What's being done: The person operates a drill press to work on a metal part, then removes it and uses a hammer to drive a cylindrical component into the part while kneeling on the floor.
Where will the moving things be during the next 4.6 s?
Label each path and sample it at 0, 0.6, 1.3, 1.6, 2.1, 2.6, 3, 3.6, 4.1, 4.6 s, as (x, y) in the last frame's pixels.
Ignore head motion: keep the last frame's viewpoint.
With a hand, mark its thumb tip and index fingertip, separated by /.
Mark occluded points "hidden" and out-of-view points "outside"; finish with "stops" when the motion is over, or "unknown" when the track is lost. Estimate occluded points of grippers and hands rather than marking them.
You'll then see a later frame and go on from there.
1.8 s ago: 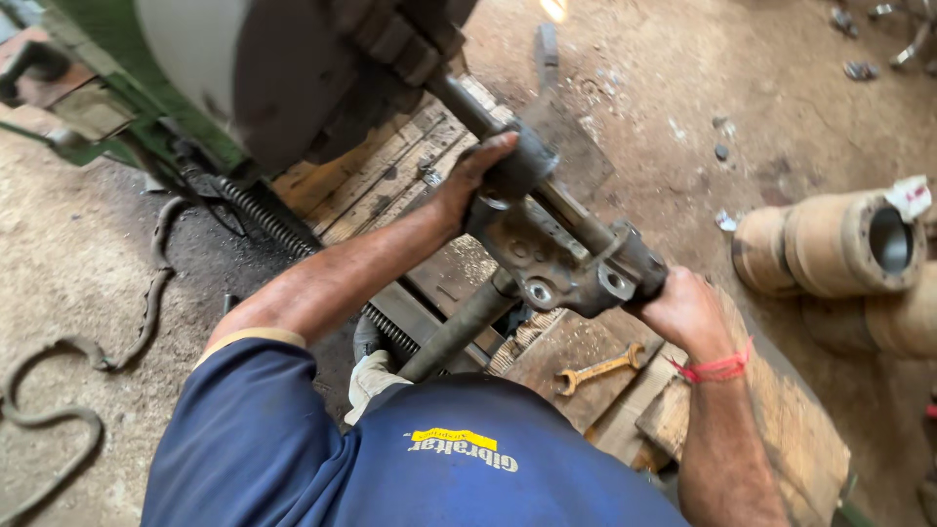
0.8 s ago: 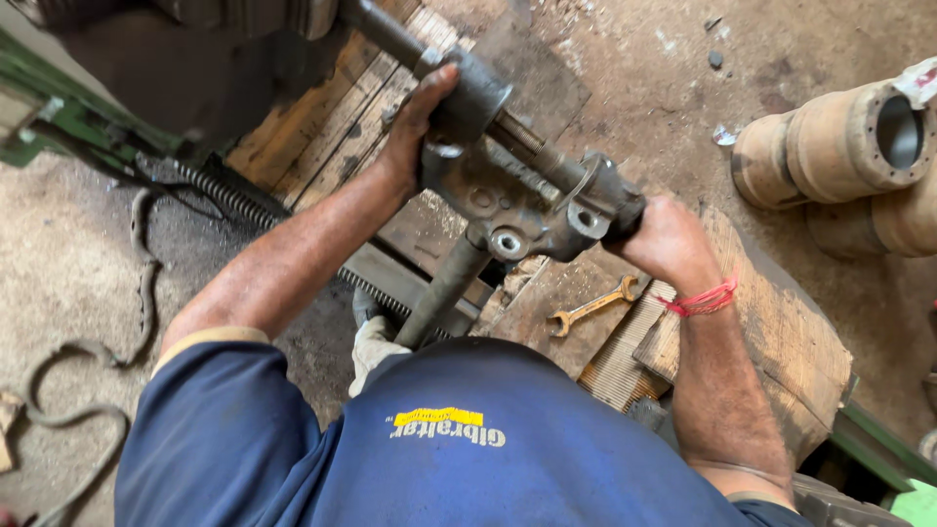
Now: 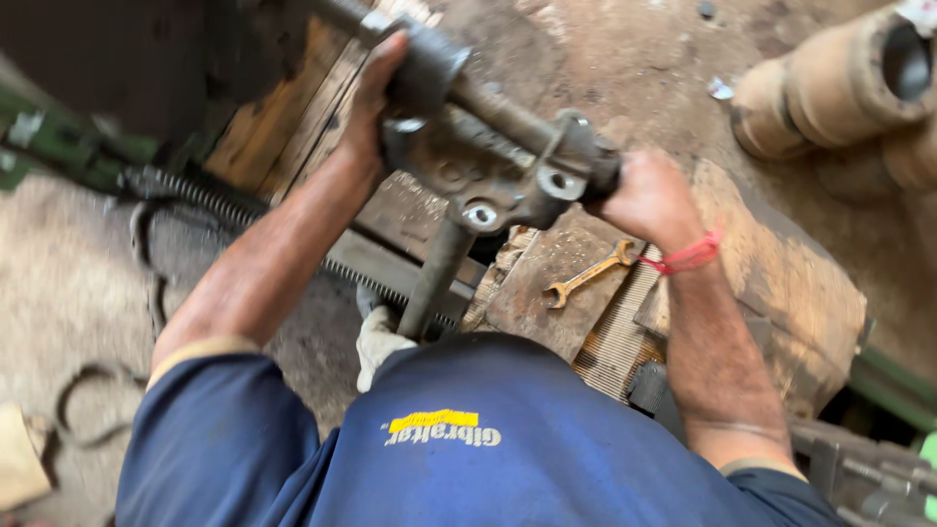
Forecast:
grey cast metal steering knuckle: (480, 161) (473, 165) (514, 182) (515, 176) (491, 164) (488, 160) (487, 153) (484, 152) (457, 164) (467, 158)
left hand: (394, 44)/(427, 53) (389, 50)/(421, 60) (440, 86)/(446, 101) (447, 92)/(446, 105) (417, 76)/(417, 86) (413, 71)/(422, 93) (415, 63)/(422, 82) (412, 65)/(416, 82) (369, 77)/(372, 85) (389, 73)/(396, 86)
right hand: (587, 202)/(607, 188) (579, 206)/(599, 195) (608, 217)/(623, 207) (605, 204)/(624, 190) (583, 196)/(611, 187) (583, 197)/(608, 188) (579, 197)/(611, 180) (580, 196)/(609, 181) (579, 207)/(596, 193) (581, 181)/(599, 185)

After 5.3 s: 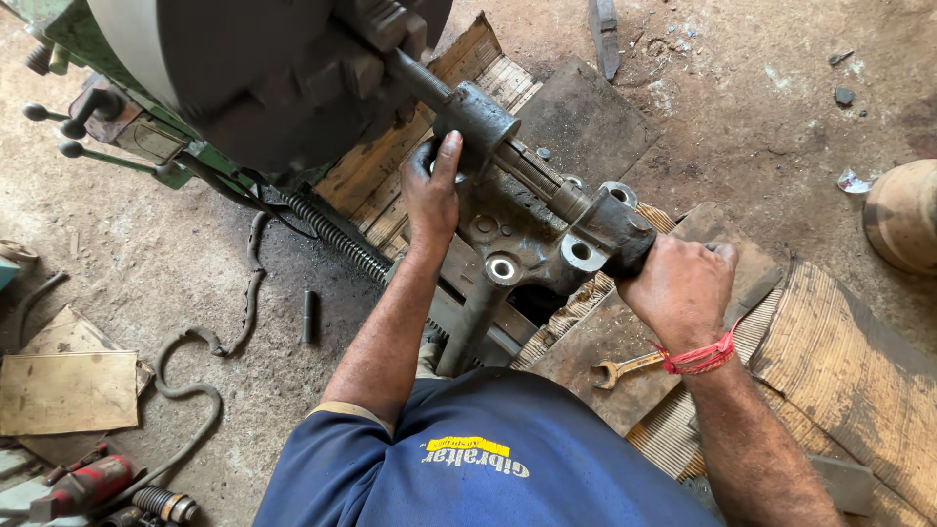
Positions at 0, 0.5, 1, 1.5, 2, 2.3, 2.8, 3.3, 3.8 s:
grey cast metal steering knuckle: (514, 220) (512, 218) (502, 207) (516, 217) (560, 192) (563, 184) (558, 189) (542, 216) (545, 216)
left hand: (454, 136)/(464, 149) (451, 132)/(462, 146) (428, 87)/(461, 95) (451, 99)/(474, 104) (497, 83)/(523, 67) (498, 80)/(529, 62) (493, 90)/(526, 62) (472, 104)/(508, 109) (477, 108)/(511, 110)
right hand: (620, 260)/(654, 275) (616, 256)/(647, 275) (605, 254)/(640, 258) (609, 261)/(647, 263) (651, 252)/(693, 235) (671, 246)/(708, 221) (667, 249)/(700, 233) (638, 271)/(672, 262) (640, 272)/(673, 260)

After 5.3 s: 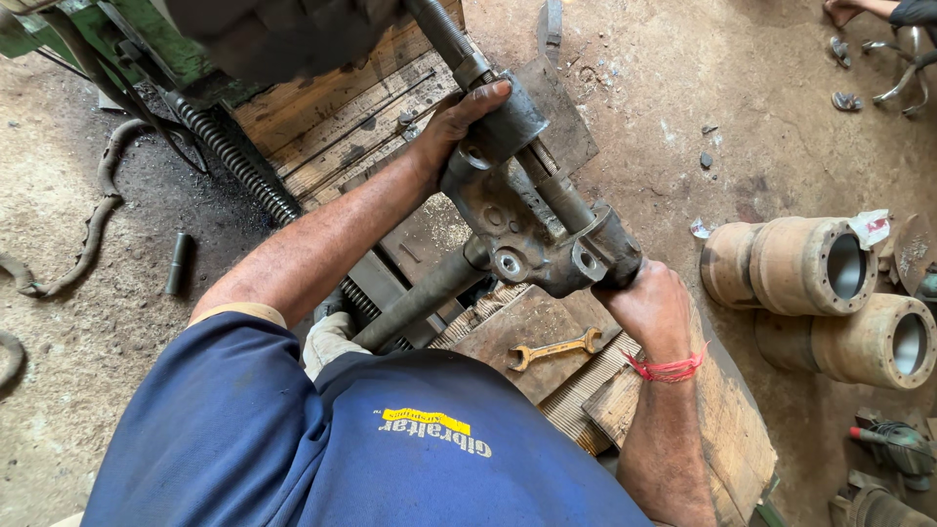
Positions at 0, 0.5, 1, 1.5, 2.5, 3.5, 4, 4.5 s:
grey cast metal steering knuckle: (521, 217) (524, 220) (526, 223) (519, 218) (511, 216) (511, 211) (505, 204) (500, 196)
left hand: (494, 96)/(503, 108) (499, 101)/(514, 117) (498, 122)/(488, 135) (496, 118)/(487, 123) (490, 115)/(480, 138) (492, 107)/(478, 130) (487, 101)/(476, 128) (476, 91)/(467, 116)
right hand: (596, 287)/(614, 282) (598, 291)/(618, 281) (596, 282)/(624, 279) (588, 276)/(619, 275) (585, 271)/(607, 279) (582, 269)/(611, 274) (577, 260)/(608, 272) (570, 253)/(604, 263)

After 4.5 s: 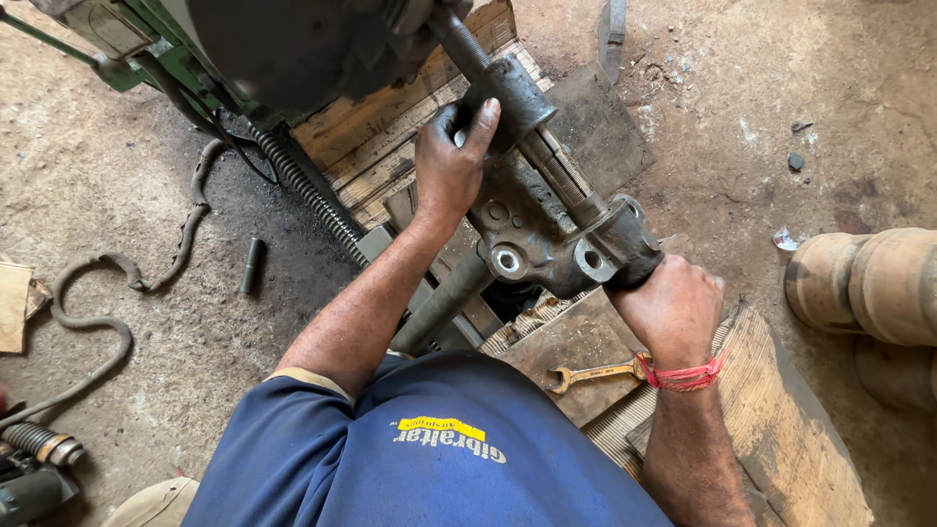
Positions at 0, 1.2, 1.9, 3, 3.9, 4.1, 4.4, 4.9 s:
grey cast metal steering knuckle: (526, 212) (515, 216) (509, 216) (529, 219) (536, 219) (537, 221) (531, 219) (499, 207)
left hand: (495, 105)/(491, 130) (475, 98)/(500, 117) (476, 89)/(494, 94) (492, 100)/(517, 113) (502, 102)/(527, 112) (503, 103)/(527, 115) (497, 99)/(522, 106) (466, 85)/(489, 84)
right hand: (604, 272)/(645, 284) (596, 278)/(633, 284) (600, 284)/(626, 277) (611, 285)/(642, 286) (622, 294)/(650, 290) (622, 297)/(651, 295) (616, 291)/(644, 284) (598, 278)/(618, 275)

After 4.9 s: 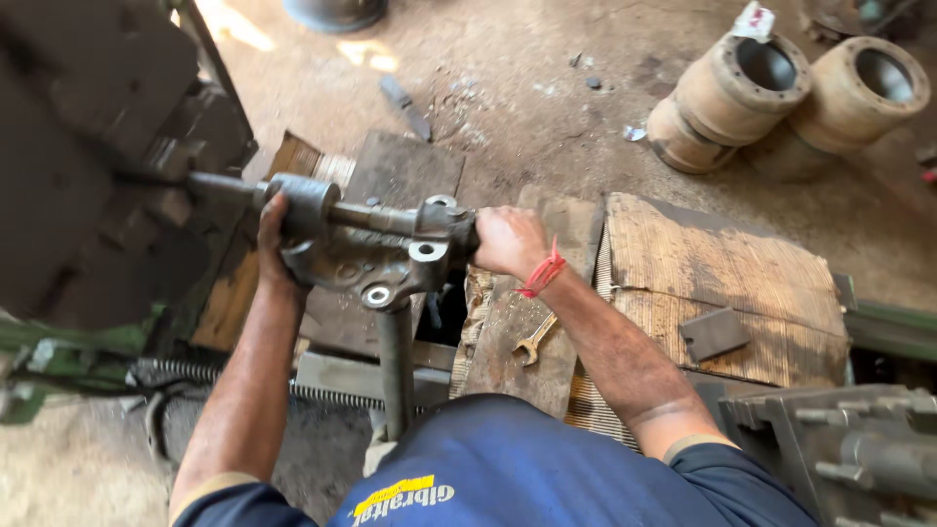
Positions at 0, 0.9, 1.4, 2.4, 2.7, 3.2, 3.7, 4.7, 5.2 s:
grey cast metal steering knuckle: (369, 258) (405, 242) (429, 245) (422, 222) (412, 242) (411, 228) (403, 243) (388, 250) (365, 250)
left hand: (277, 198)/(296, 187) (312, 188)/(344, 187) (337, 191)/(367, 191) (336, 185)/(343, 190) (320, 198)/(331, 196) (324, 186)/(328, 188) (315, 201)/(333, 206) (296, 205)/(320, 214) (276, 183)/(302, 182)
right hand: (477, 250)/(490, 237) (500, 249)/(515, 229) (523, 253)/(537, 239) (512, 233)/(520, 202) (510, 240)/(536, 221) (500, 233)/(504, 208) (498, 244)/(521, 227) (472, 245)/(514, 238) (457, 245)/(486, 231)

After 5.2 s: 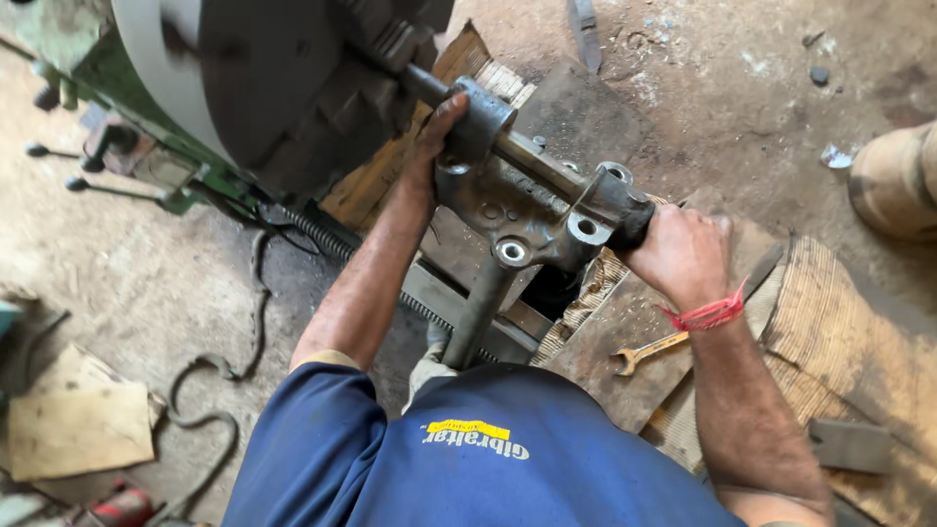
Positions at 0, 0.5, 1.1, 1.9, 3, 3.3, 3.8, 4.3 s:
grey cast metal steering knuckle: (517, 205) (537, 219) (573, 190) (551, 220) (539, 224) (531, 220) (535, 222) (549, 226)
left hand: (463, 104)/(483, 108) (476, 117)/(495, 117) (517, 78)/(533, 59) (491, 119)/(511, 123) (480, 118)/(491, 121) (470, 120)/(493, 119) (474, 124)/(497, 124) (490, 128)/(510, 132)
right hand: (613, 239)/(649, 235) (634, 254)/(672, 249) (676, 243)/(711, 230) (653, 263)/(682, 250) (641, 264)/(669, 251) (633, 256)/(654, 249) (641, 263)/(664, 259) (642, 260)/(683, 267)

